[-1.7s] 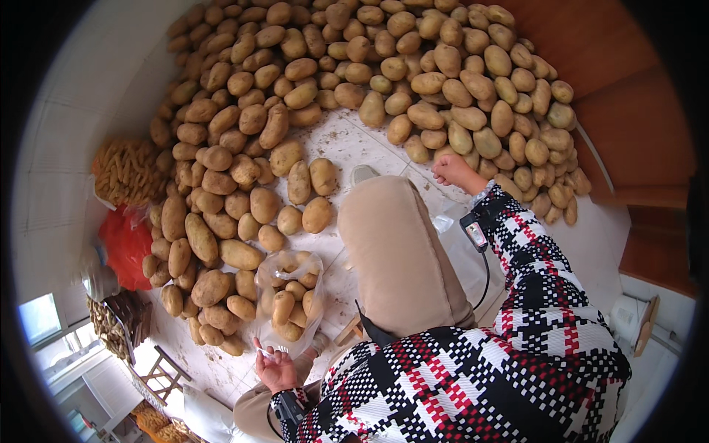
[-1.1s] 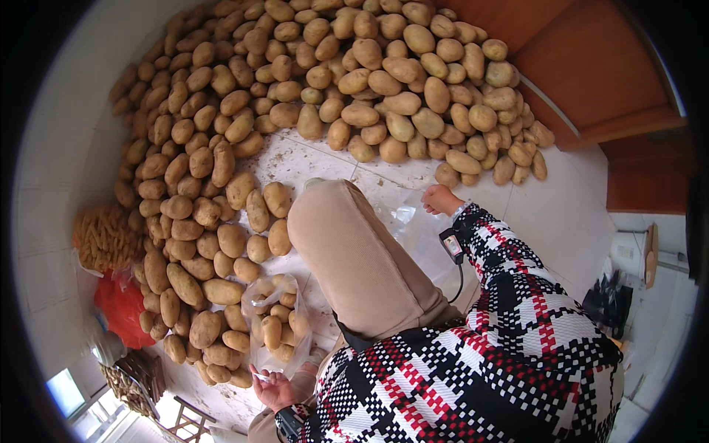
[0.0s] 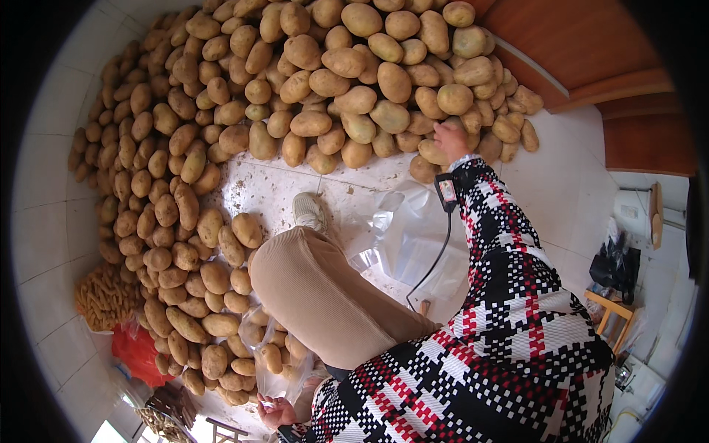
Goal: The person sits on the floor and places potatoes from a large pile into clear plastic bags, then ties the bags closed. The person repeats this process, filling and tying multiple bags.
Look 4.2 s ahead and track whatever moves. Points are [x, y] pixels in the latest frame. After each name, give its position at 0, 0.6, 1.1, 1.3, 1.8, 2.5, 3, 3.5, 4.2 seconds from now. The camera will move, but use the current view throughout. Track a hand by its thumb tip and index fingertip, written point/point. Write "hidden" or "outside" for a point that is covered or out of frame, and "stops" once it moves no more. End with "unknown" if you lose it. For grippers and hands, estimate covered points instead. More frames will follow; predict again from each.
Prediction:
clear plastic bag of potatoes: [277, 354] [274, 362] [277, 360] [279, 355] [274, 346] [257, 360] [256, 365] [263, 352] [246, 356]
oblong potato: [429, 102] [426, 103] [422, 112] [421, 112] [329, 117] [266, 345] [264, 331] [250, 355] [222, 359]
left hand: [256, 402]/[257, 394] [255, 405]/[256, 397] [255, 406]/[255, 397] [256, 406]/[255, 396] [265, 397]/[261, 386] [271, 393]/[263, 380] [273, 395]/[265, 378] [273, 392]/[266, 377] [275, 401]/[268, 385]
right hand: [433, 124]/[434, 130] [430, 105]/[442, 105] [423, 107]/[432, 114] [418, 106]/[427, 112] [347, 102]/[342, 101] [280, 329]/[274, 320] [274, 311]/[263, 317] [249, 301]/[248, 293] [238, 295]/[233, 296]

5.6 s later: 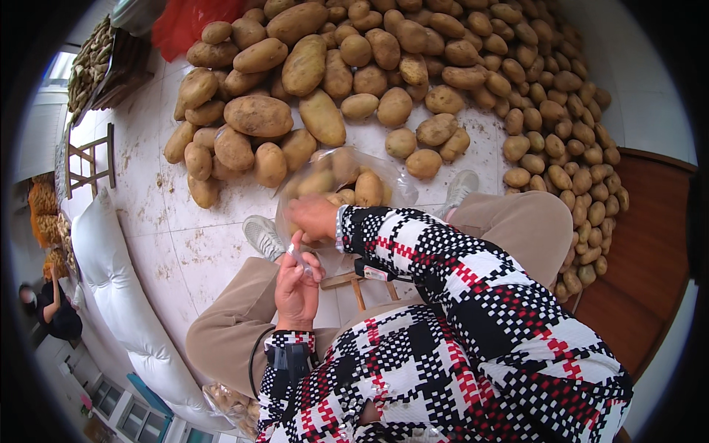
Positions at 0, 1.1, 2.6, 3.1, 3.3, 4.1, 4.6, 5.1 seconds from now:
clear plastic bag of potatoes: [341, 199] [343, 188] [330, 216] [334, 216] [333, 226] [351, 230] [354, 224] [356, 225]
oblong potato: [369, 189] [380, 182] [366, 206] [364, 209] [360, 219] hidden hidden hidden
left hand: [298, 267]/[298, 233] [300, 268]/[303, 236] [309, 257]/[306, 224] [312, 249]/[308, 224] [308, 251]/[306, 228] [344, 240]/[353, 227] [357, 239]/[363, 237] [360, 236]/[364, 235]
right hand: [306, 233]/[292, 218] [404, 148]/[403, 137] [387, 174]/[389, 156] [376, 190]/[382, 197] [372, 196]/[375, 202] [362, 231]/[346, 229] [358, 235]/[341, 223] [357, 243]/[343, 234]

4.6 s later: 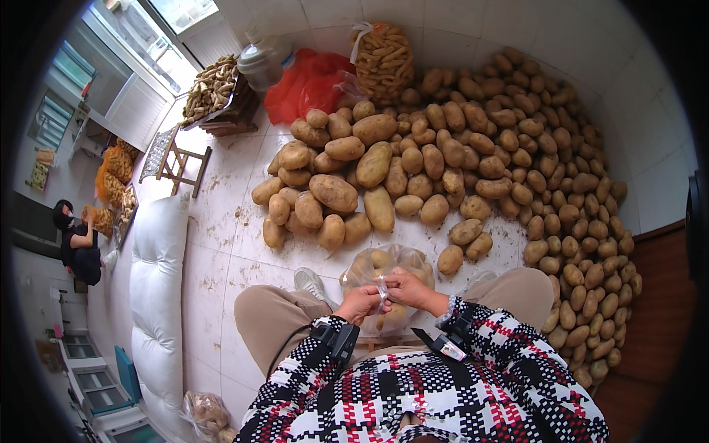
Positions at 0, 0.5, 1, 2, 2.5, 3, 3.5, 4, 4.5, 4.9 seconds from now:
left hand: [385, 294]/[390, 296] [388, 294]/[391, 295] [385, 295]/[381, 296] [391, 299]/[382, 307] [388, 295]/[376, 305] [383, 285]/[378, 298] [385, 283]/[375, 293] [374, 282]/[366, 291] [370, 265]/[363, 271] [355, 272]/[349, 281]
right hand: [386, 292]/[375, 280] [384, 299]/[375, 290] [389, 300]/[395, 297] [396, 281]/[397, 288] [395, 292]/[392, 295] [398, 290]/[395, 292] [401, 286]/[395, 291] [398, 290]/[397, 291] [393, 287]/[392, 288] [407, 305]/[407, 304]

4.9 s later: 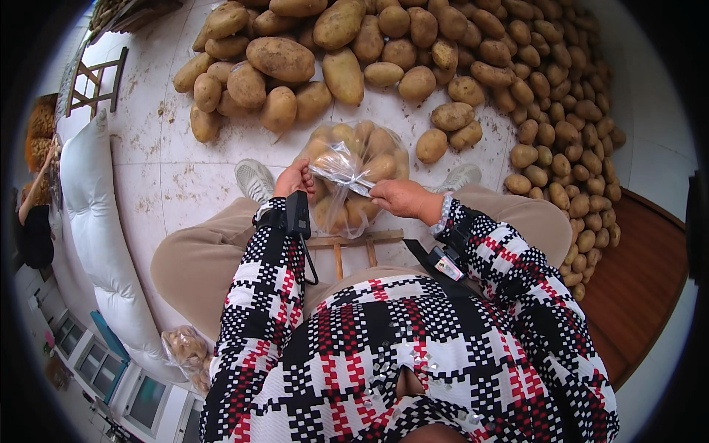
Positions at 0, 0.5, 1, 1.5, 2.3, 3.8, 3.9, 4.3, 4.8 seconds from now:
clear plastic bag of potatoes: [352, 177] [351, 176] [349, 176] [346, 171] [340, 178] [184, 220] [176, 227] [136, 290] [195, 337]
left hand: [308, 157]/[302, 170] [306, 160]/[303, 172] [307, 165]/[305, 173] [356, 172]/[358, 177] [366, 187]/[359, 193] [154, 219]/[157, 235] [144, 227]/[147, 242] [122, 298]/[127, 308] [180, 356]/[183, 357]
right hand: [377, 201]/[377, 200] [385, 207]/[386, 206] [385, 206]/[384, 206] [364, 196]/[364, 192] [381, 182]/[375, 172] [526, 132]/[524, 132] [527, 132]/[525, 133] [530, 129]/[531, 128] [512, 124]/[513, 117]

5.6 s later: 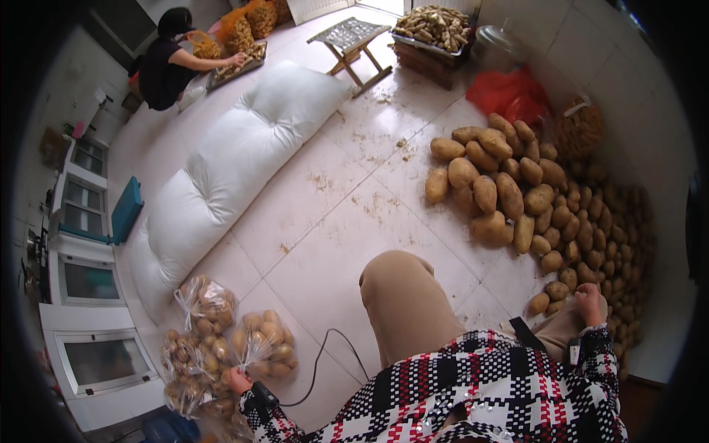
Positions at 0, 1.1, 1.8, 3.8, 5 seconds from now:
clear plastic bag of potatoes: [264, 346] [264, 345] [263, 342] [394, 389] [394, 389]
left hand: [234, 366]/[238, 369] [239, 364]/[239, 362] [238, 350]/[237, 347] unknown

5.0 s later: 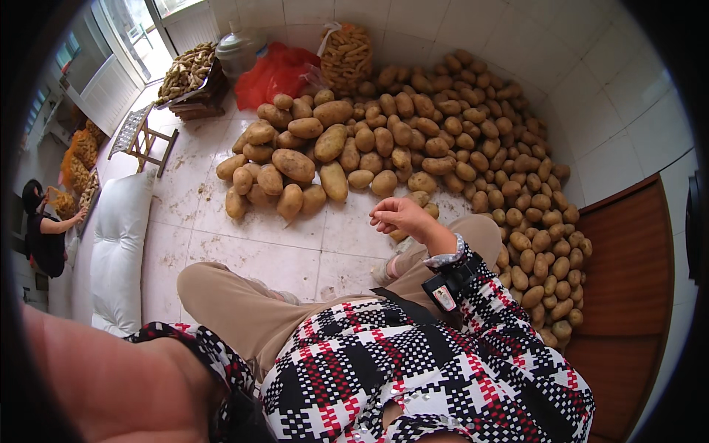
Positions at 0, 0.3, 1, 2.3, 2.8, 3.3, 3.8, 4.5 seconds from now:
right hand: [377, 213]/[373, 216] [394, 213]/[392, 216] [393, 222]/[398, 212] [404, 214]/[419, 198] [404, 215]/[418, 199] [401, 216]/[413, 201] stops

